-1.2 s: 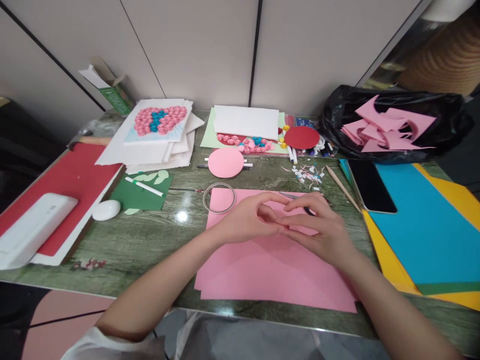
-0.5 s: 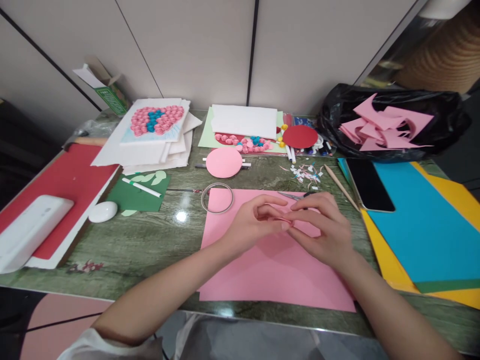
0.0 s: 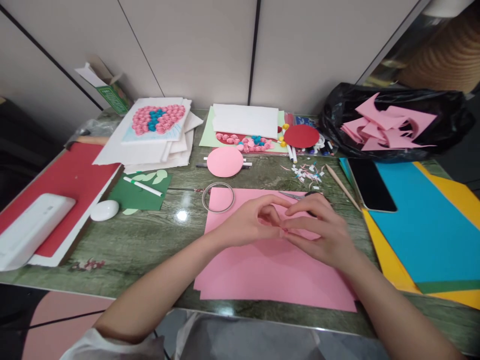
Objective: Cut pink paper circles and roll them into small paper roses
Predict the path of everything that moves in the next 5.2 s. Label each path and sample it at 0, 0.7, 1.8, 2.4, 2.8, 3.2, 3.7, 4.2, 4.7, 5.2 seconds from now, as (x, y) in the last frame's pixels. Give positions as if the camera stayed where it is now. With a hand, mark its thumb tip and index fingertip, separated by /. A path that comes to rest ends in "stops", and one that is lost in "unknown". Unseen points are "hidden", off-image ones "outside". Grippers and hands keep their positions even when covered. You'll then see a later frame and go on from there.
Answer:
small pink paper spiral rose: (281, 227) (287, 223) (284, 223) (289, 221) (286, 220) (285, 218) (289, 221) (281, 223) (288, 221) (285, 219)
left hand: (289, 237)/(295, 211) (293, 232)/(293, 208) (289, 233)/(292, 209) (296, 229)/(292, 208) (291, 227)/(288, 205) (291, 226)/(290, 205) (295, 229)/(292, 210) (288, 230)/(291, 210) (298, 229)/(294, 209) (292, 224)/(288, 205)
right hand: (284, 230)/(285, 229) (286, 226)/(284, 222) (283, 227)/(278, 224) (285, 221)/(289, 220) (287, 223)/(287, 219) (286, 220)/(284, 216) (284, 221)/(288, 220) (282, 224)/(276, 222) (283, 222)/(289, 222) (285, 222)/(279, 217)

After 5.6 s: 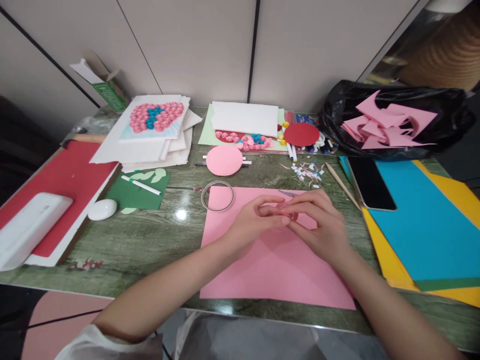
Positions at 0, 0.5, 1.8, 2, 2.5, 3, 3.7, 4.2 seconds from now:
left hand: (293, 221)/(286, 202) (292, 219)/(285, 204) (289, 219)/(283, 199) (289, 228)/(289, 206) (293, 223)/(287, 202) (289, 217)/(283, 197) (287, 213)/(276, 197) (286, 214)/(279, 195)

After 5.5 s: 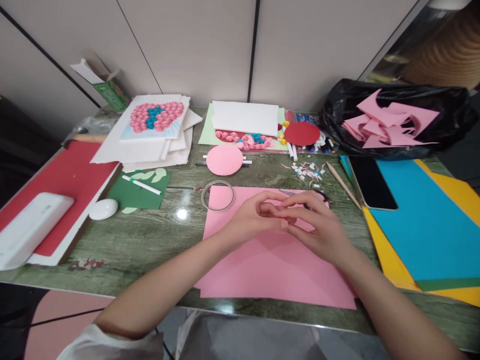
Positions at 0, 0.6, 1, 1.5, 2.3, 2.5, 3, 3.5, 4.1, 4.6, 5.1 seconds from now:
left hand: (294, 226)/(291, 203) (295, 223)/(288, 203) (297, 229)/(291, 205) (296, 228)/(294, 204) (291, 224)/(290, 201) (292, 226)/(292, 201) (294, 221)/(286, 201) (292, 225)/(291, 200) (291, 221)/(284, 199) (288, 216)/(282, 195) (290, 223)/(290, 201)
right hand: (284, 220)/(278, 216) (285, 218)/(285, 214) (288, 220)/(286, 215) (286, 221)/(284, 218) (286, 221)/(279, 216) (285, 221)/(280, 219) (284, 216)/(288, 217) (284, 221)/(279, 217) (286, 216)/(284, 215) (287, 218)/(284, 211) (285, 220)/(279, 216)

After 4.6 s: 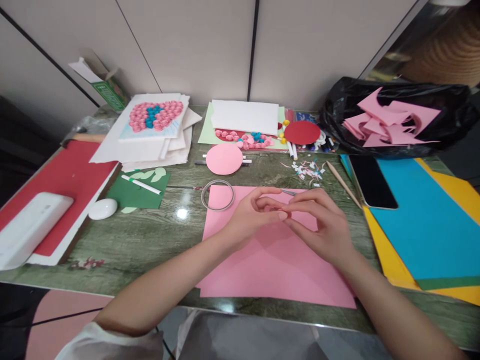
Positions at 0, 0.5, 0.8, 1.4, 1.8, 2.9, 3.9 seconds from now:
left hand: (288, 216)/(282, 194) (290, 223)/(290, 200) (290, 219)/(287, 197) (290, 226)/(292, 201) (291, 222)/(290, 197) (287, 216)/(281, 193) (288, 221)/(284, 197)
right hand: (287, 217)/(284, 211) (285, 219)/(279, 215) (287, 217)/(283, 212) (284, 222)/(275, 218) (286, 216)/(283, 215) (285, 214)/(282, 210) (283, 218)/(281, 210)

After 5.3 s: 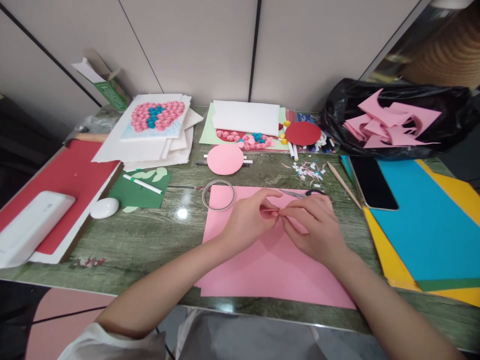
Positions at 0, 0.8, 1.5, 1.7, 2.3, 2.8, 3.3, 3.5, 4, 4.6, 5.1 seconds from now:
small pink paper spiral rose: (276, 214) (276, 214) (278, 214) (279, 215) (281, 211) (282, 211) (285, 212) (286, 212) (283, 212) (284, 213) (287, 211)
left hand: (275, 216)/(282, 198) (273, 216)/(286, 202) (276, 216)/(285, 201) (275, 217)/(286, 202) (283, 215)/(282, 196) (284, 215)/(282, 196) (286, 218)/(284, 198) stops
right hand: (286, 216)/(283, 217) (285, 216)/(284, 221) (286, 215)/(288, 221) (287, 215)/(288, 220) (289, 214)/(290, 214) (289, 215)/(291, 217) (292, 214)/(294, 219) (294, 215)/(294, 219) (290, 215)/(287, 220) (290, 216)/(291, 222) (295, 214)/(294, 220)

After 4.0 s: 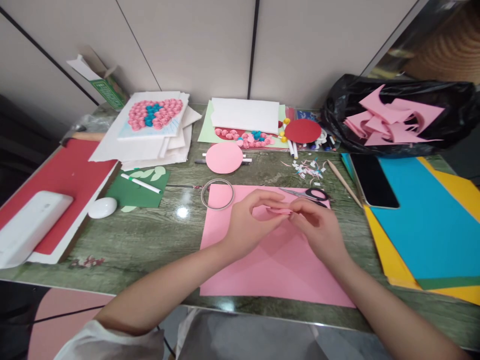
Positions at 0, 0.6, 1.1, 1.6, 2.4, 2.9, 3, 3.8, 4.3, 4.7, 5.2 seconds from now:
small pink paper spiral rose: (282, 211) (284, 212) (286, 210) (286, 211) (282, 210) (283, 210) (283, 212) (287, 216) (284, 223) (288, 217) (282, 226)
left hand: (289, 218)/(282, 200) (290, 220)/(281, 202) (289, 218)/(283, 201) (285, 217)/(286, 203) (285, 215)/(279, 196) (285, 215)/(277, 197) (286, 217)/(279, 198) (290, 217)/(284, 200) (289, 230)/(290, 212) (290, 218)/(282, 201) (284, 233)/(286, 209)
right hand: (289, 214)/(286, 219) (290, 215)/(290, 221) (294, 213)/(294, 219) (294, 213)/(293, 217) (291, 212)/(286, 211) (289, 214)/(279, 211) (287, 218)/(278, 211) (286, 215)/(280, 212) (284, 224)/(280, 225) (285, 215)/(286, 217) (281, 229)/(280, 229)

